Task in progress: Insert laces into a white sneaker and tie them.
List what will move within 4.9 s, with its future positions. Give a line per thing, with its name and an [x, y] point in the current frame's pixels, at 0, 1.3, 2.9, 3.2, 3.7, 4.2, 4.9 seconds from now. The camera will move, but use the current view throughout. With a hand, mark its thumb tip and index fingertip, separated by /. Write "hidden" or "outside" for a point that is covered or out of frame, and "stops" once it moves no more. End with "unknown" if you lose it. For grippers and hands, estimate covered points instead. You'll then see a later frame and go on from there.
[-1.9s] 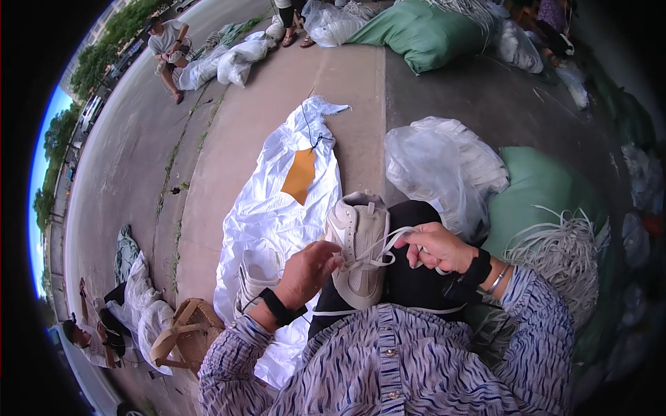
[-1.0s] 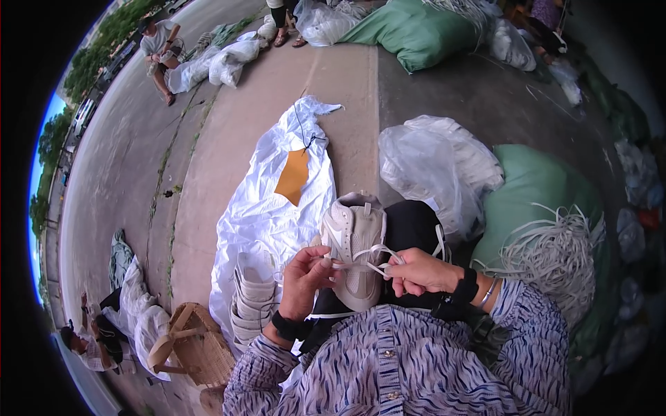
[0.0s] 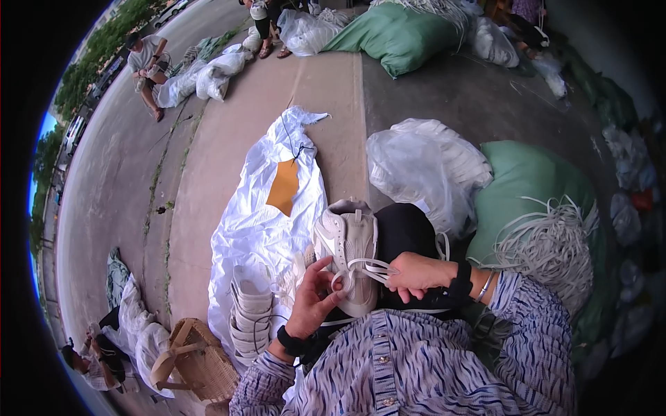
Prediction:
flat white shoelace: [364, 268] [359, 264] [376, 237] [370, 238] [373, 233] [351, 234] [363, 235]
left hand: [347, 297]/[331, 259] [363, 307]/[338, 266] [357, 274]/[357, 268] [355, 275]/[356, 268] [358, 278]/[361, 274] [363, 285]/[360, 278] [361, 283]/[361, 273]
right hand: [389, 284]/[395, 290] [356, 206]/[364, 220] [392, 269]/[398, 269] [370, 272]/[370, 265] [385, 251]/[390, 252] [318, 173]/[315, 192] [359, 203]/[368, 210]

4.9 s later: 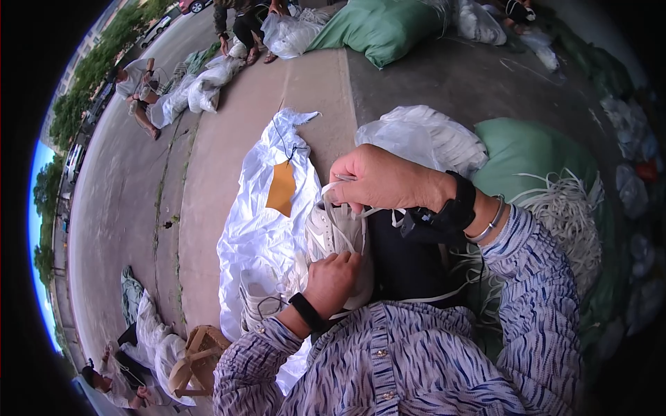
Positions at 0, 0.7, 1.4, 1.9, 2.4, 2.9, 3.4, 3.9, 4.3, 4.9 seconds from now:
flat white shoelace: [341, 227] [358, 229] [356, 228] [359, 233] [350, 221] [319, 232] [350, 236] [350, 227] [353, 239] [356, 232]
left hand: [354, 276]/[353, 265] [352, 270]/[352, 263] [348, 271]/[349, 263] [350, 270]/[350, 263] [355, 273]/[356, 266] [353, 291]/[354, 279] [342, 268]/[340, 260] [339, 268]/[340, 260] [340, 270]/[342, 261] [349, 264]/[351, 258]
right hand: [333, 196]/[344, 202] [367, 252]/[371, 252] [364, 264]/[364, 259] [371, 259]/[371, 250] [364, 215]/[367, 227] [287, 196]/[301, 205] [363, 266]/[360, 259] [357, 247]/[364, 252] [368, 265]/[363, 262] [370, 261]/[365, 257]

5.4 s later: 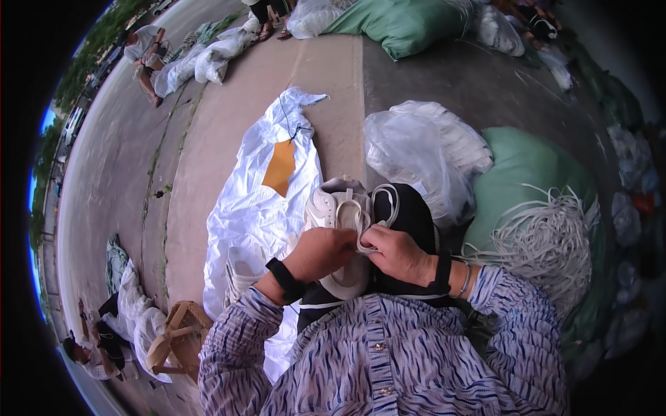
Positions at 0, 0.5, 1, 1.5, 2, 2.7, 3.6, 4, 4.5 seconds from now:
flat white shoelace: [363, 225] [359, 227] [358, 218] [353, 220] [350, 217] [346, 219] [351, 223] [351, 220] [345, 214]
left hand: [348, 252]/[349, 247] [350, 264]/[349, 257] [354, 269]/[356, 262] [357, 271]/[359, 262] [352, 273]/[357, 263] [351, 274]/[354, 265] [349, 276]/[354, 265] [350, 275]/[356, 264] [347, 286]/[357, 273]
right hand: [367, 248]/[365, 242] [364, 255]/[362, 249] [359, 232]/[369, 233] [352, 238]/[365, 233] [350, 240]/[360, 235] [346, 244]/[355, 238] [353, 262]/[357, 263] [349, 248]/[353, 250] [344, 227]/[345, 231]

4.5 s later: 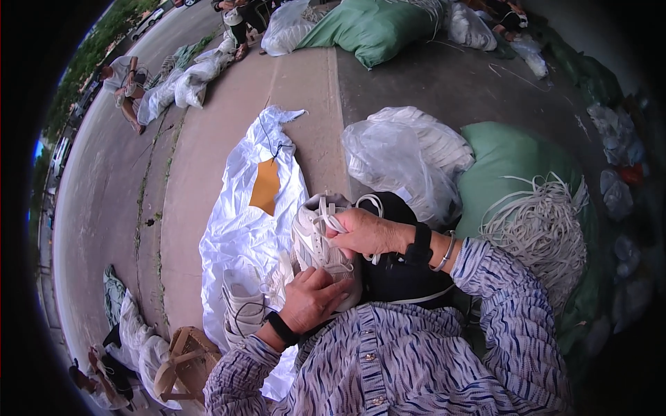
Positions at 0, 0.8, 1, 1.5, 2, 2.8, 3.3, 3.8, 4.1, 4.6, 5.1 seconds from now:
flat white shoelace: [330, 227] [337, 226] [335, 237] [344, 266] [346, 267] [355, 276] [345, 245] [340, 262] [339, 268] stops
left hand: [340, 297]/[348, 283] [341, 300]/[348, 287] [334, 287]/[335, 274] [326, 267]/[326, 259] [335, 259]/[340, 249] [338, 265]/[338, 259] [237, 231]/[251, 232] [179, 263]/[182, 267] [143, 322]/[145, 319] [170, 297]/[176, 297] [314, 268]/[317, 274]
right hand: [331, 239]/[332, 244] [338, 196]/[353, 209] [346, 220]/[359, 213] [371, 286]/[386, 265] [362, 298]/[377, 282] [379, 314]/[383, 300] [471, 167]/[462, 154] [495, 206]/[490, 203] [566, 200]/[565, 195] [480, 198]/[479, 199] [362, 253]/[367, 254]

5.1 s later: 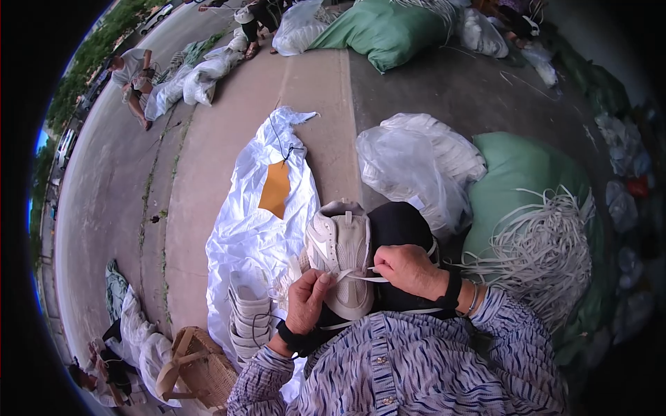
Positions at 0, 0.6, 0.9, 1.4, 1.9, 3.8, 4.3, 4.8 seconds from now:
flat white shoelace: [352, 276] [350, 276] [352, 275] [353, 275] [339, 279] [358, 273] [335, 262] [349, 263]
left hand: [329, 278]/[331, 283] [328, 275]/[332, 282] [331, 272]/[331, 277] [337, 262]/[346, 253] [328, 271]/[338, 254] [363, 259]/[357, 253] [333, 239]/[332, 239] [122, 266]/[129, 263]
right hand: [378, 264]/[382, 265] [370, 266]/[375, 264] [373, 268]/[376, 266] [373, 262]/[369, 259] [375, 267]/[367, 260] [381, 265]/[382, 262] [337, 273]/[334, 266] [563, 186]/[558, 185]

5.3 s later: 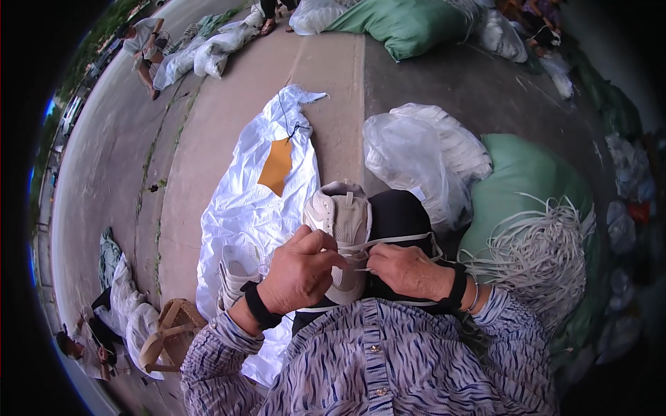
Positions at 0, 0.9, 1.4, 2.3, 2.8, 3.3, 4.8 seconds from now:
flat white shoelace: [356, 252] [357, 249] [355, 246] [347, 248] [328, 240] [335, 244] [335, 253]
left hand: [321, 266]/[334, 266] [327, 252]/[343, 242] [325, 246]/[325, 236] [302, 236]/[299, 236] [217, 196]/[220, 192] [237, 226]/[243, 226] [313, 244]/[314, 248]
right hand: [376, 271]/[374, 268] [373, 232]/[373, 230] [397, 223]/[398, 226] [368, 271]/[370, 267] [378, 220]/[373, 220] [416, 215]/[410, 219] [368, 248]/[367, 248]

